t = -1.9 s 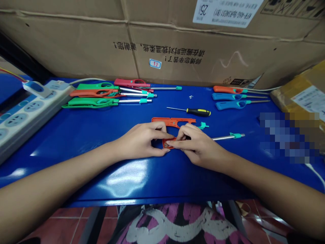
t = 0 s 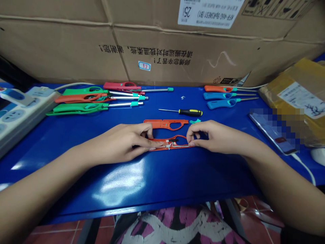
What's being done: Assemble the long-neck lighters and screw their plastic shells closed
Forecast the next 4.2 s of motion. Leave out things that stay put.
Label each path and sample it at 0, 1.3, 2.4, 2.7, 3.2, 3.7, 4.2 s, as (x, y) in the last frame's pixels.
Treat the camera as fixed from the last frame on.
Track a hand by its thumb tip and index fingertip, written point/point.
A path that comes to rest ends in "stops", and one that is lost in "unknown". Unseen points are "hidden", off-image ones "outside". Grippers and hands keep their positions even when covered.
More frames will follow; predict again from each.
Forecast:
small teal plastic trigger: (194, 122) (195, 120) (186, 135) (187, 135) (180, 141) (179, 141) (176, 140)
right hand: (190, 142)/(191, 144) (194, 122)/(195, 122) (193, 136)/(194, 138) (195, 138)/(195, 141) (189, 143)/(190, 147) (189, 142)/(190, 146) (186, 141)/(188, 144)

